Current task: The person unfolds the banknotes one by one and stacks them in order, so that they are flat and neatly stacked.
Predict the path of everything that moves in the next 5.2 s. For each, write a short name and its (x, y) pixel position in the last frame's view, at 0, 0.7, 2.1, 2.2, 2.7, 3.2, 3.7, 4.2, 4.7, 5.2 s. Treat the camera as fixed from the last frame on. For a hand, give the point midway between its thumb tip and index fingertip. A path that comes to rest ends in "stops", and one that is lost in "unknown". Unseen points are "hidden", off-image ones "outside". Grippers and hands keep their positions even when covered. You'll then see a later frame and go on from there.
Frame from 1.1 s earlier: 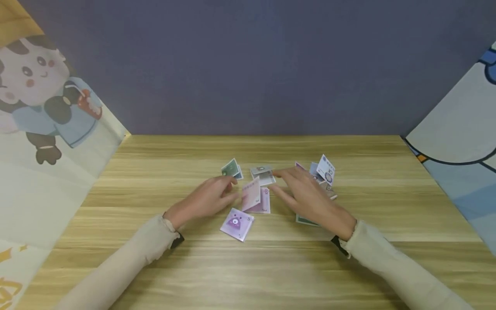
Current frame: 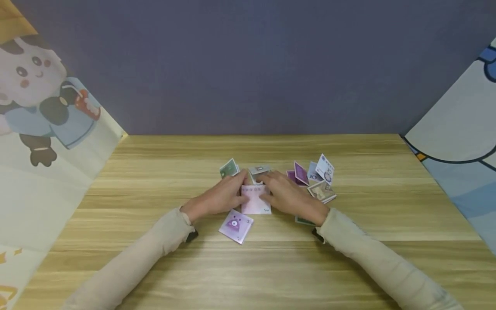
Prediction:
pink 100 banknote: (256, 200) (267, 195) (272, 224) (270, 223) (270, 248) (271, 239) stops
left hand: (251, 195) (259, 188) (252, 221) (249, 220) (241, 247) (240, 238) (239, 238) (240, 240) (240, 238) (248, 209)
right hand: (260, 188) (274, 183) (295, 219) (295, 219) (294, 238) (294, 228) (296, 227) (294, 225) (313, 195) (337, 162)

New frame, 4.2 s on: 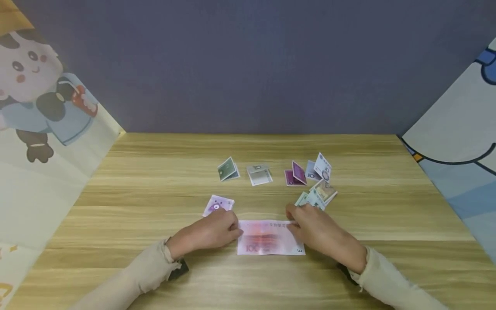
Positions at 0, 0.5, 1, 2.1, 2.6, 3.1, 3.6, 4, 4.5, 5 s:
pale blue 10 banknote: (320, 168) (320, 168) (320, 168) (319, 170) (322, 160) (307, 157) (287, 169) (273, 188) (269, 192) (270, 197)
left hand: (237, 239) (238, 236) (246, 208) (250, 210) (249, 198) (252, 182) (258, 175) (262, 186) (258, 192) (259, 199)
right hand: (291, 224) (310, 194) (335, 162) (327, 169) (330, 154) (316, 153) (294, 164) (280, 182) (281, 174) (275, 187)

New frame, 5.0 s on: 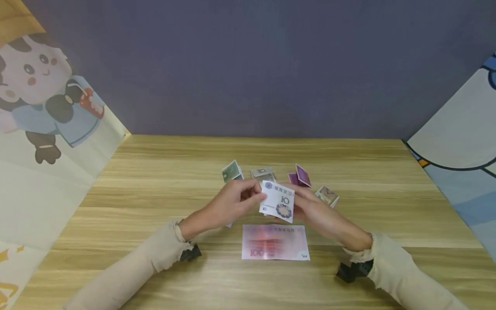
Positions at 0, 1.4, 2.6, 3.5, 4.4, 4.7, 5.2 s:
pale blue 10 banknote: (277, 201) (274, 208) (275, 236) stops
left hand: (265, 202) (254, 205) (246, 239) (246, 241) (239, 226) (223, 209) (214, 205)
right hand: (281, 191) (299, 208) (306, 239) (305, 241) (293, 228) (277, 216) (257, 205)

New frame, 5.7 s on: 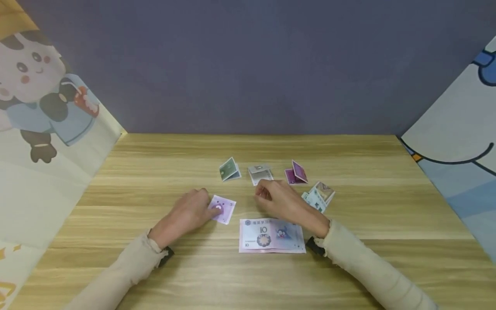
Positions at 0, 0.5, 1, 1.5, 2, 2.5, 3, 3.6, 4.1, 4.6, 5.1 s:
light purple 5 banknote: (222, 209) (225, 211) (236, 196) (242, 193) (247, 187) (255, 198) (256, 198) (257, 199) (264, 203) (267, 205) (269, 208)
left hand: (216, 214) (219, 216) (228, 203) (234, 201) (229, 185) (257, 187) (258, 189) (256, 191) (245, 196) (241, 197) (243, 201)
right hand: (257, 198) (257, 196) (251, 190) (254, 193) (259, 188) (260, 196) (263, 197) (267, 198) (284, 200) (296, 204) (299, 210)

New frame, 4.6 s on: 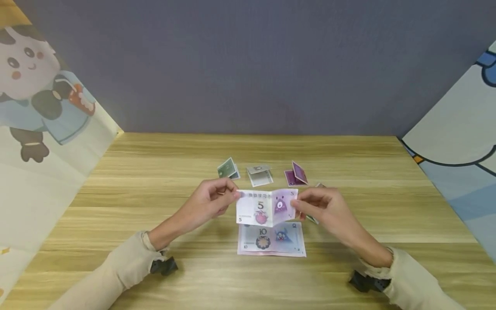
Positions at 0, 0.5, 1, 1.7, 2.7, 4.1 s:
light purple 5 banknote: (267, 208) (269, 210) (271, 222) (272, 239) stops
pale green banknote: (320, 200) (320, 200) (320, 200) (320, 200) (320, 200) (309, 207)
left hand: (240, 199) (242, 203) (244, 216) (245, 234) stops
right hand: (297, 206) (300, 212) (300, 225) (303, 240) (304, 239) (318, 206)

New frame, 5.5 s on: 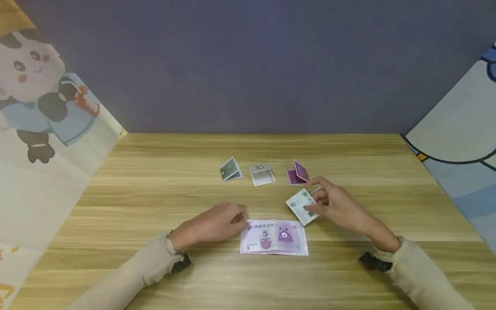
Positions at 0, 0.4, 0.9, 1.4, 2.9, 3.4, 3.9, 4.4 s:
pale green banknote: (303, 207) (289, 215) (277, 221) (271, 212) (265, 215) (267, 218) (272, 213) (273, 227)
left hand: (248, 229) (262, 216) (268, 223) (262, 214) (256, 218) (252, 218) (248, 222) (245, 236)
right hand: (309, 200) (293, 215) (278, 220) (279, 197) (278, 219) (283, 220) (295, 219) (300, 228)

